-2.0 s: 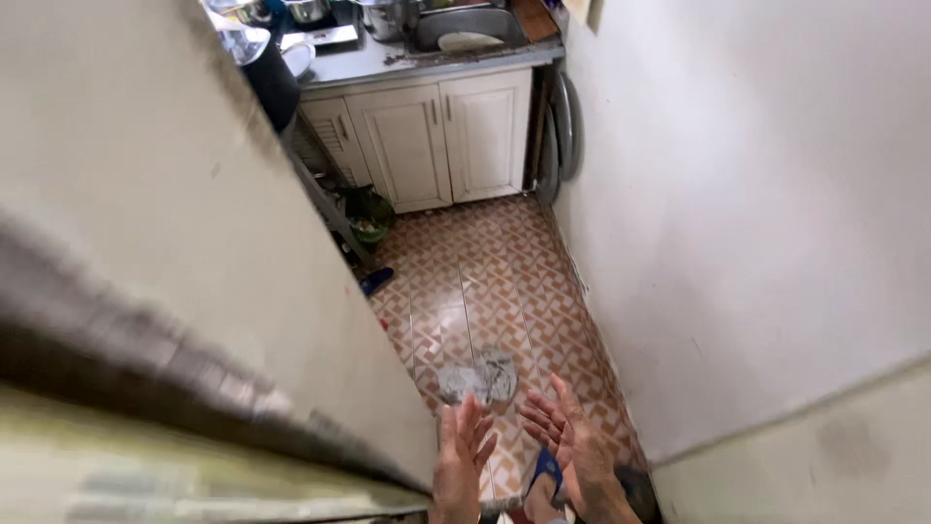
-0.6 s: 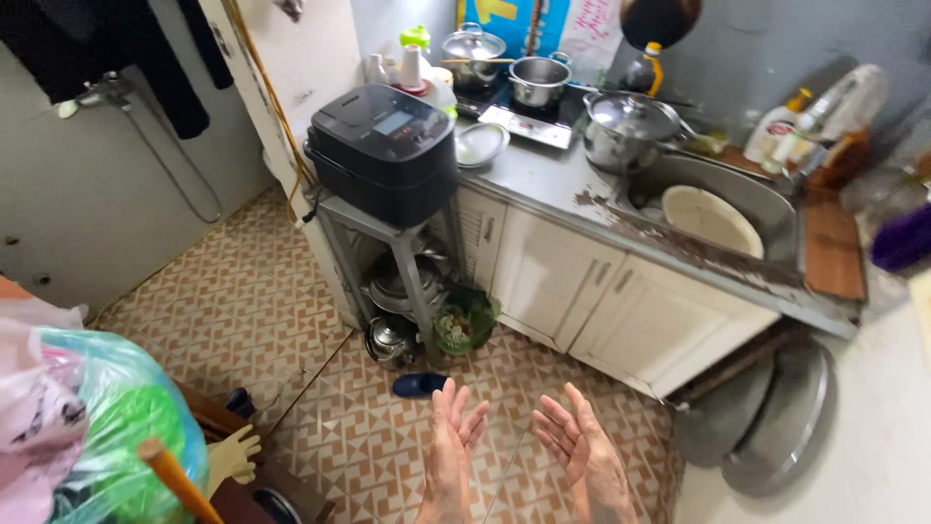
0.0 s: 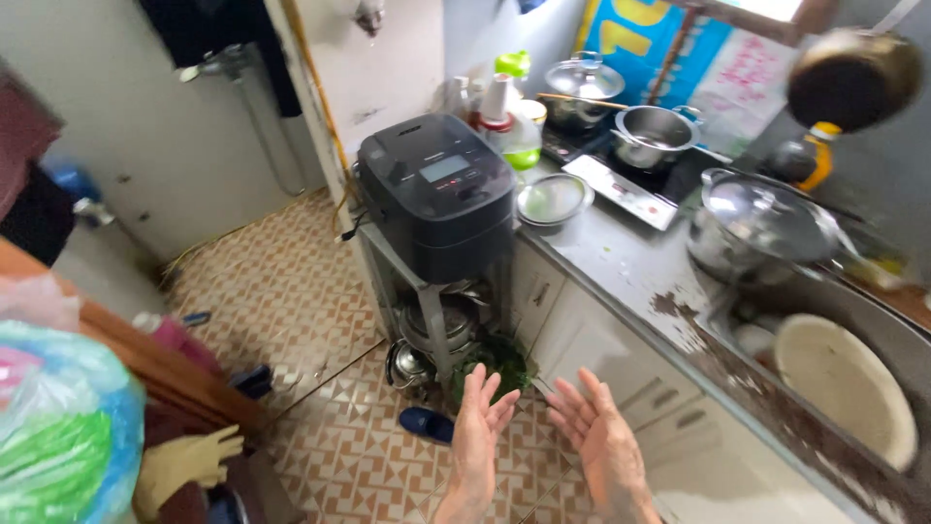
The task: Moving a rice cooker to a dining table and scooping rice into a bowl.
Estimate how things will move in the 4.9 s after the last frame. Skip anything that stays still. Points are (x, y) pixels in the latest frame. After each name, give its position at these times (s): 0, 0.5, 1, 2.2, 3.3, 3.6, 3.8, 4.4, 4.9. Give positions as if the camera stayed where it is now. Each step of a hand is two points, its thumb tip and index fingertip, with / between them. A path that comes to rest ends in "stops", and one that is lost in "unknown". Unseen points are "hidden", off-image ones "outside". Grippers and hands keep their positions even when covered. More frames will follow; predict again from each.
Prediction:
left hand: (468, 381)/(483, 370) (440, 299)/(451, 297) (418, 210)/(421, 214) (442, 194)/(423, 199) (452, 181)/(423, 188) stops
right hand: (606, 390)/(579, 372) (573, 253)/(545, 254) (545, 174)/(533, 172) (457, 186)/(462, 162) (489, 174)/(497, 149) (485, 173)/(492, 141) (481, 172)/(488, 138) (472, 170)/(481, 135) (453, 185)/(451, 150)

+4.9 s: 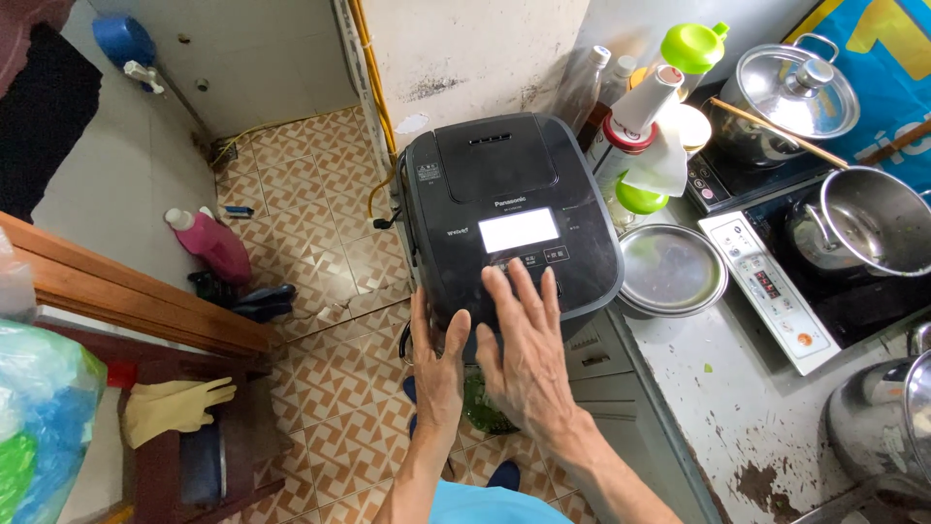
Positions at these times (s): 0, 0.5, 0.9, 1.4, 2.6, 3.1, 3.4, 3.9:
white socket on yellow cord: (370, 223) (370, 223) (370, 223) (370, 223) (377, 320) (355, 316) stops
black power plug with cord: (381, 224) (381, 224) (381, 224) (381, 224) (403, 304) (379, 300) (375, 302) (383, 301)
left hand: (473, 311)/(427, 282) (415, 342)/(389, 308) (318, 372)/(344, 354) (338, 310)/(360, 315) (362, 310)/(367, 320) (356, 322)/(349, 329) (361, 317)/(354, 327) (367, 314)/(353, 324)
right hand: (484, 323)/(491, 269) (419, 382)/(412, 331) (344, 455)/(336, 396) (319, 389)/(331, 333) (404, 302)/(393, 296) (366, 290)/(358, 300) (361, 282)/(350, 295) (379, 283)/(366, 292)

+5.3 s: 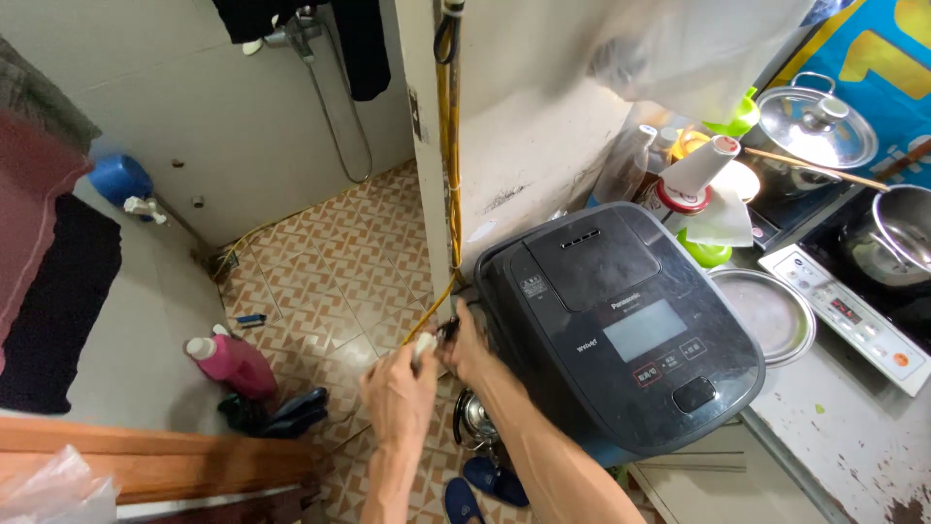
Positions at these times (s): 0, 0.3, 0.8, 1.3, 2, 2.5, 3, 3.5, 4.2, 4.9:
black Panasonic rice cooker: (618, 330) (618, 330) (550, 269) (561, 241) (623, 292) outside outside hidden hidden hidden
white socket on yellow cord: (423, 345) (415, 334) (396, 312) hidden hidden hidden hidden hidden hidden hidden
black power plug with cord: (447, 330) (435, 321) (404, 296) hidden hidden hidden hidden hidden hidden hidden
left hand: (429, 354)/(424, 358) (450, 333)/(446, 322) (459, 296)/(435, 287) (364, 298)/(394, 310) (432, 292)/(479, 337) outside outside outside unknown
right hand: (463, 300)/(435, 316) (461, 381)/(453, 396) (673, 199)/(661, 185) (569, 168)/(546, 179) (657, 178)/(647, 217) (716, 290)/(722, 365) outside outside unknown

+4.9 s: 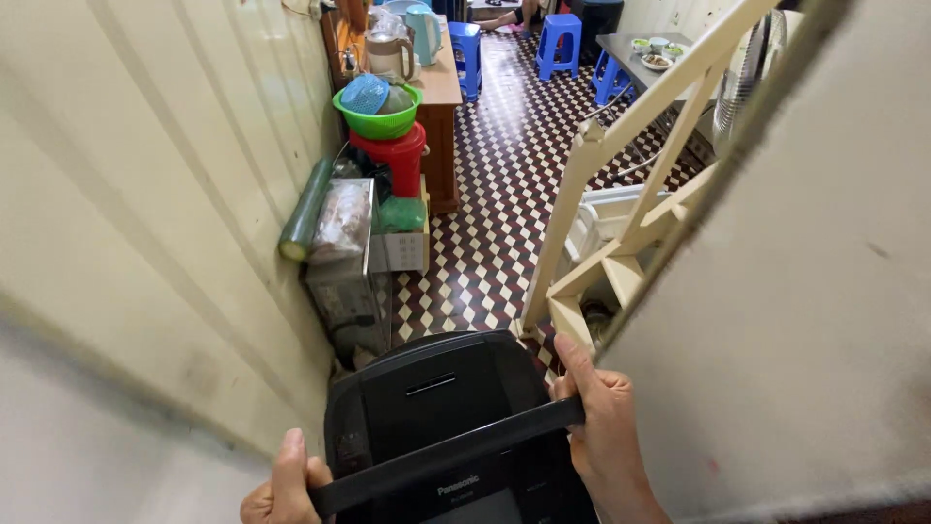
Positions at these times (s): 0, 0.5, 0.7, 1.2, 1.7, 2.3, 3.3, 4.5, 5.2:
black Panasonic rice cooker: (451, 448) (434, 246) (442, 190) (460, 102) (474, 50) (512, 34) (590, 22) (660, 48) (669, 58)
left hand: (294, 446)/(318, 505) (335, 247)/(348, 288) (355, 196)/(373, 229) (383, 122)/(398, 141) (423, 62)/(428, 81) (477, 38)/(477, 53) (577, 16)/(570, 27) (659, 46)/(648, 49) (670, 54)/(658, 59)
right hand: (569, 346)/(576, 404) (530, 202)/(531, 236) (525, 156)/(526, 186) (516, 73)/(516, 94) (524, 43)/(523, 57) (549, 35)/(544, 50) (620, 32)/(612, 46) (685, 64)/(673, 69) (692, 76)/(681, 82)

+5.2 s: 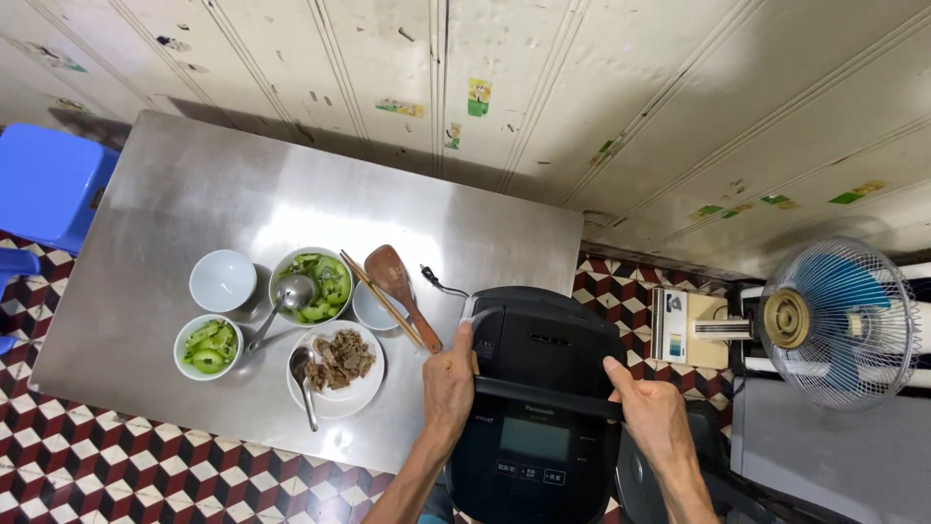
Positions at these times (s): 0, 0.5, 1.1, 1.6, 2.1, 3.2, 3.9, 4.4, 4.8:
black Panasonic rice cooker: (535, 408) (529, 401) (525, 386) (535, 347) (570, 391) stops
left hand: (466, 327)/(470, 388) (462, 311)/(466, 368) (455, 276)/(473, 286) (485, 413)/(455, 379) (441, 484)/(426, 443) outside outside outside outside
right hand: (610, 363)/(613, 414) (600, 350)/(622, 406) (604, 317)/(601, 342) (625, 257)/(606, 250) (510, 450)/(514, 394) outside outside outside outside

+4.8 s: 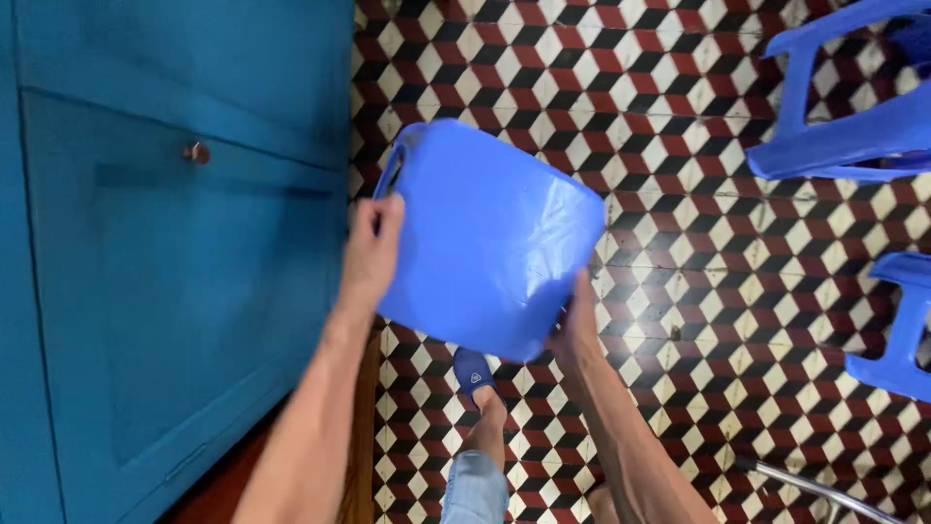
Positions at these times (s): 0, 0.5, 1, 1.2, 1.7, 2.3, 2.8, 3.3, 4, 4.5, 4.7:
blue plastic stool: (487, 240) (545, 297) (588, 425) (631, 463) outside outside outside outside outside outside outside
left hand: (403, 204)/(396, 214) (569, 281)/(557, 300) (617, 415)/(593, 448) (646, 457)/(619, 477) outside outside outside outside outside outside outside
right hand: (587, 265)/(557, 273) (661, 357)/(654, 373) (596, 483)/(595, 470) (618, 508)/(617, 492) outside outside outside outside outside outside outside

